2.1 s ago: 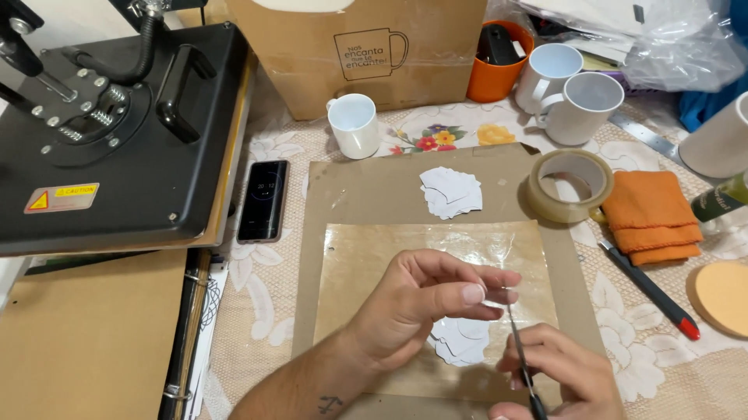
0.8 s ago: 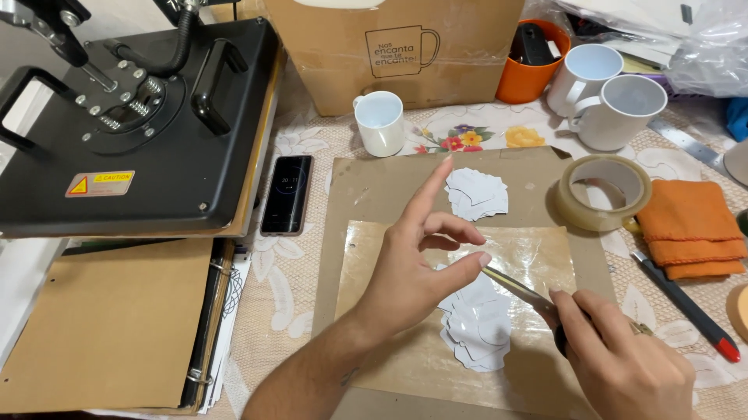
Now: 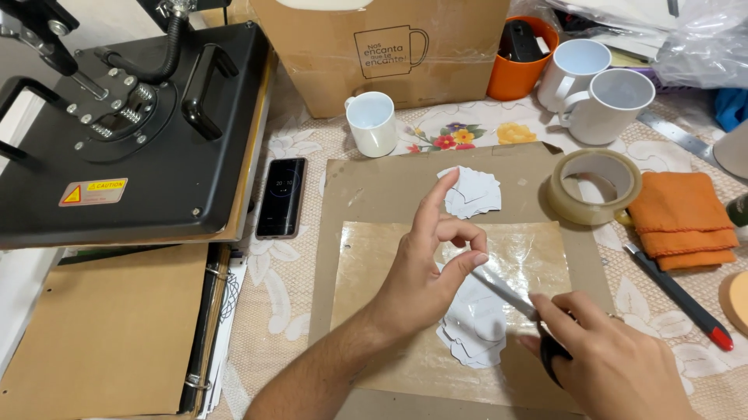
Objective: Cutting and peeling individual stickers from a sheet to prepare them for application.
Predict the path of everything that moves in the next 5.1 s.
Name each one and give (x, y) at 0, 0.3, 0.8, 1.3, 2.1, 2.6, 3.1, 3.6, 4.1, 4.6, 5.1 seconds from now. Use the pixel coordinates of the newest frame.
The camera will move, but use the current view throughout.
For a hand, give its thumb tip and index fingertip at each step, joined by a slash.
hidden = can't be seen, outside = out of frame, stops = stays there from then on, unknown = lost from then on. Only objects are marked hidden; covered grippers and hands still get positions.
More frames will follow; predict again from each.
black-handled scissors: (532, 313) (579, 299) (610, 316) stops
white-backed oblong sticker: hidden hidden hidden hidden (472, 188) (477, 225) (483, 244) (485, 247) (477, 286) (472, 292) (472, 292)
strip of clear tape: (482, 257) (483, 250) (479, 243) (483, 221) hidden hidden hidden hidden (442, 213) (484, 249) (487, 241)
left hand: (482, 253)/(454, 175) (485, 250)/(419, 160) (474, 245)/(416, 155) (458, 217)/(390, 142) (451, 188)/(443, 121) (478, 254)/(446, 166) (487, 272)/(456, 175) (483, 279)/(451, 179) (432, 219)/(434, 215) (470, 254)/(474, 250) (458, 240)/(462, 229)
right hand: (530, 337)/(537, 297) (590, 340)/(587, 301) (489, 264)/(484, 238) (511, 226)/(508, 226) (569, 192)/(563, 174) (504, 238)/(502, 246) (498, 252)/(502, 260) (496, 241)/(538, 222) (486, 271)/(491, 272) (495, 266)/(485, 252) (517, 263)/(516, 262)

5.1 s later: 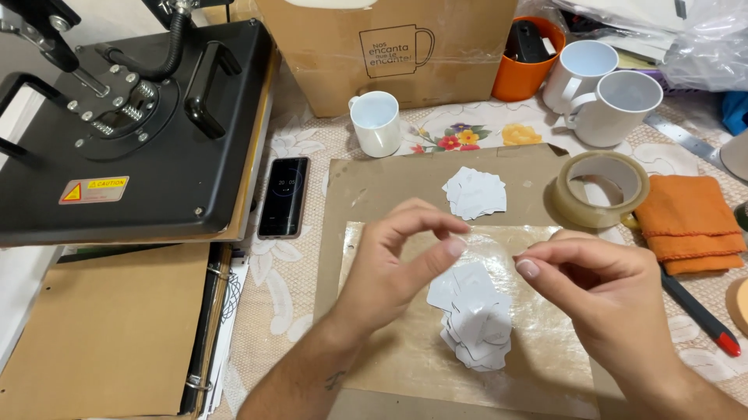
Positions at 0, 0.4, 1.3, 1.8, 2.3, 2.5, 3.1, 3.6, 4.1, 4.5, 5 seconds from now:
black-handled scissors: (617, 324) (617, 324) (617, 324) (607, 313) (587, 394) (547, 354) (534, 350) (540, 338) (539, 313) (582, 307) (574, 297)
strip of clear tape: (491, 245) (505, 260) (486, 255) (494, 262) (511, 289) (510, 288) (504, 287) (501, 286) (486, 266) (490, 261) (504, 269)
left hand: (462, 244)/(466, 233) (491, 267)/(488, 258) (482, 260)/(478, 258) (486, 267)/(488, 265) (501, 288)/(509, 280) (497, 282)/(508, 274) (494, 282)/(504, 278) (494, 284)/(495, 284) (488, 261)/(462, 185) (489, 263)/(465, 187) (498, 275)/(475, 197)
right hand: (521, 267)/(520, 267) (523, 274)/(521, 268) (590, 302)/(592, 268) (620, 343)/(615, 308) (527, 411)/(539, 364) (504, 394)/(521, 363) (493, 383)/(523, 365) (500, 350)/(526, 334) (554, 304)/(552, 293) (589, 342)/(587, 297) (514, 288)/(509, 264)

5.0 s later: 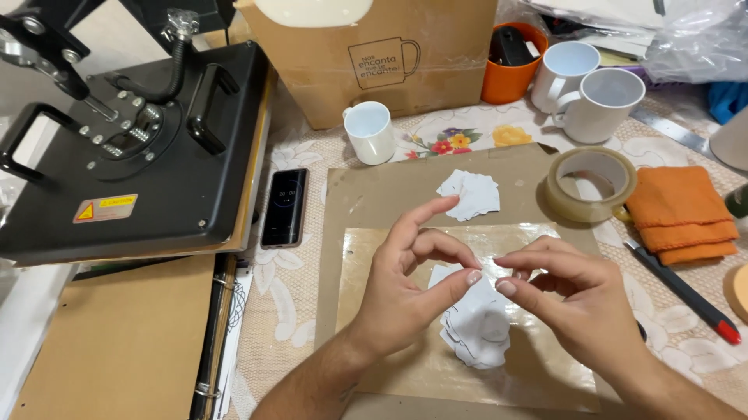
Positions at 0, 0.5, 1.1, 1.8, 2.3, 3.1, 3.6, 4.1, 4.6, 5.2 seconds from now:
white-backed curved sticker: hidden hidden hidden (465, 196) (466, 201) (450, 204) (450, 206) (451, 202) (519, 315) (519, 315)
left hand: (478, 273)/(454, 200) (454, 246)/(418, 180) (464, 241)/(434, 185) (458, 232)/(422, 179) (436, 212)/(413, 171) (446, 219)/(420, 174) (451, 222)/(423, 174) (450, 222)/(419, 175) (421, 206)/(433, 181) (430, 213)/(442, 181)
right hand: (500, 287)/(495, 263) (511, 257)/(508, 265) (478, 213)/(476, 160) (474, 217)/(477, 151) (482, 199)/(489, 137) (464, 211)/(465, 205) (461, 211)/(464, 208) (459, 197)/(475, 180) (475, 186)/(477, 174) (454, 187)/(455, 181)

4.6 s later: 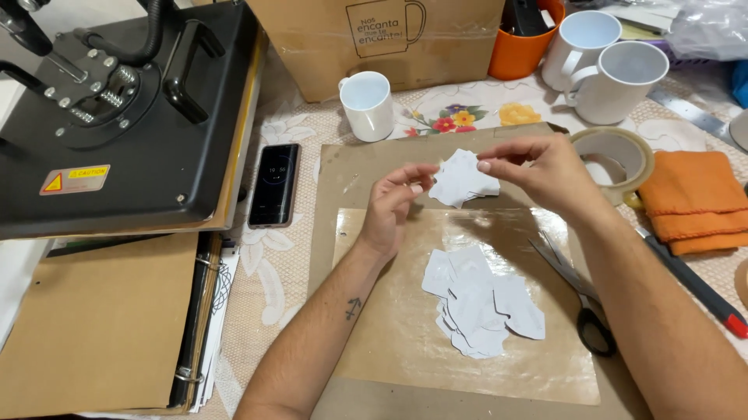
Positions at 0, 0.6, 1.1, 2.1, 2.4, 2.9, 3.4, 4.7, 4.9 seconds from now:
Thrasher flame logo sticker: hidden hidden hidden (468, 167) (465, 147) (470, 149) (483, 173) (483, 200) (487, 196)
left hand: (420, 188)/(434, 162) (429, 197)/(443, 162) (449, 212)/(423, 176) (446, 170)/(446, 168) (431, 153)/(425, 141) (452, 157)/(471, 146) (471, 175)/(500, 168) (478, 212)/(479, 211) (468, 205)/(480, 206)
right hand: (479, 169)/(482, 156) (457, 168)/(457, 162) (490, 140)/(490, 139) (490, 147)/(509, 114) (501, 139)/(525, 107) (541, 116)/(546, 120) (510, 191)/(521, 192) (535, 150)/(522, 173) (536, 151)/(518, 117)

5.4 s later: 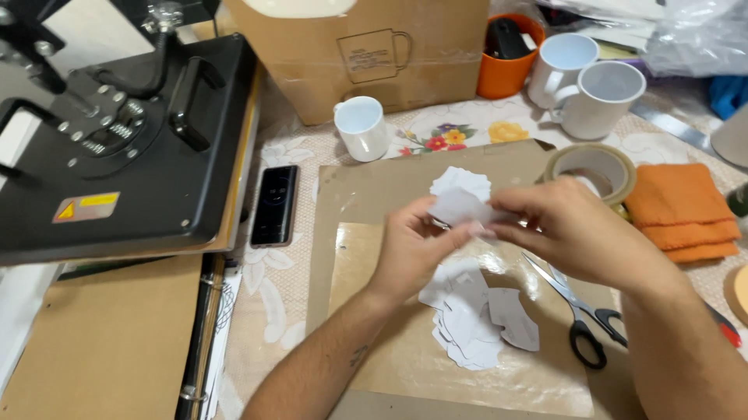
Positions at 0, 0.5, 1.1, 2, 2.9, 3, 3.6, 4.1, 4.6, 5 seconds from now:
black-handled scissors: (575, 303) (575, 303) (575, 303) (575, 303) (575, 303) (580, 310) (622, 332) (556, 365) (561, 353) (564, 306)
Thrasher flame logo sticker: (467, 209) (491, 311) stops
strip of clear tape: hidden hidden hidden (331, 124) (406, 228) (417, 233) (499, 259) (536, 281) (530, 278) (440, 141)
left hand: (480, 230)/(475, 210) (319, 150)/(325, 160) (324, 125)/(319, 134) (327, 122)/(328, 127) (400, 228)/(394, 223) (408, 234)/(402, 231) (460, 264)/(462, 262) (497, 278)/(494, 279) (505, 273)/(505, 277) (490, 257)/(432, 153)
right hand: (484, 233)/(508, 235) (426, 210)/(422, 193) (379, 103)/(361, 115) (353, 109)/(337, 116) (605, 348)/(603, 308) (599, 350)/(591, 307) (599, 368)/(606, 318) (510, 396)/(524, 350) (509, 376)/(536, 346) (560, 288)/(577, 292)

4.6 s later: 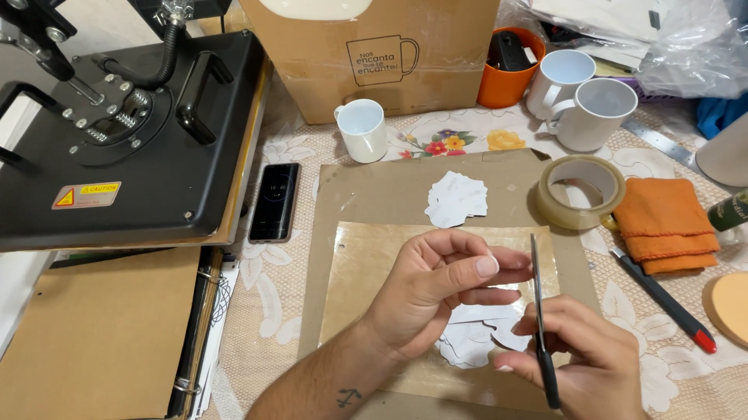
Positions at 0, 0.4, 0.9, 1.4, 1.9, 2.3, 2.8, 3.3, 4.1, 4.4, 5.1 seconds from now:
black-handled scissors: (540, 329) (544, 288) (534, 293) (562, 293) (554, 320) (554, 320) (554, 320) (554, 320) (554, 320) (554, 320) (592, 310)
white-backed rounded sticker: hidden hidden hidden hidden (434, 197) (435, 197) (431, 220) (429, 216) (427, 241) (457, 287) (458, 298)
strip of clear tape: (517, 270) (438, 140) (447, 137) (354, 122) (213, 117) (328, 135) hidden hidden (345, 127) (414, 209) (441, 252)
left hand: (494, 264)/(494, 268) (480, 249)/(430, 152) (481, 236)/(441, 152) (419, 220)/(355, 148) (322, 238)/(223, 159) (398, 249)/(336, 156) (427, 243)/(390, 156) (420, 240)/(385, 162) (425, 226)/(345, 144) (406, 223)/(408, 216) (435, 249)/(435, 246)
right hand: (494, 364)/(520, 336) (544, 284)/(560, 287) (531, 298)/(548, 287) (599, 326)/(591, 315) (456, 215)/(449, 197) (458, 199)/(454, 196) (468, 223)/(447, 231) (467, 231)/(442, 220) (460, 256)/(439, 256) (476, 278)/(473, 258) (600, 340)/(602, 309)

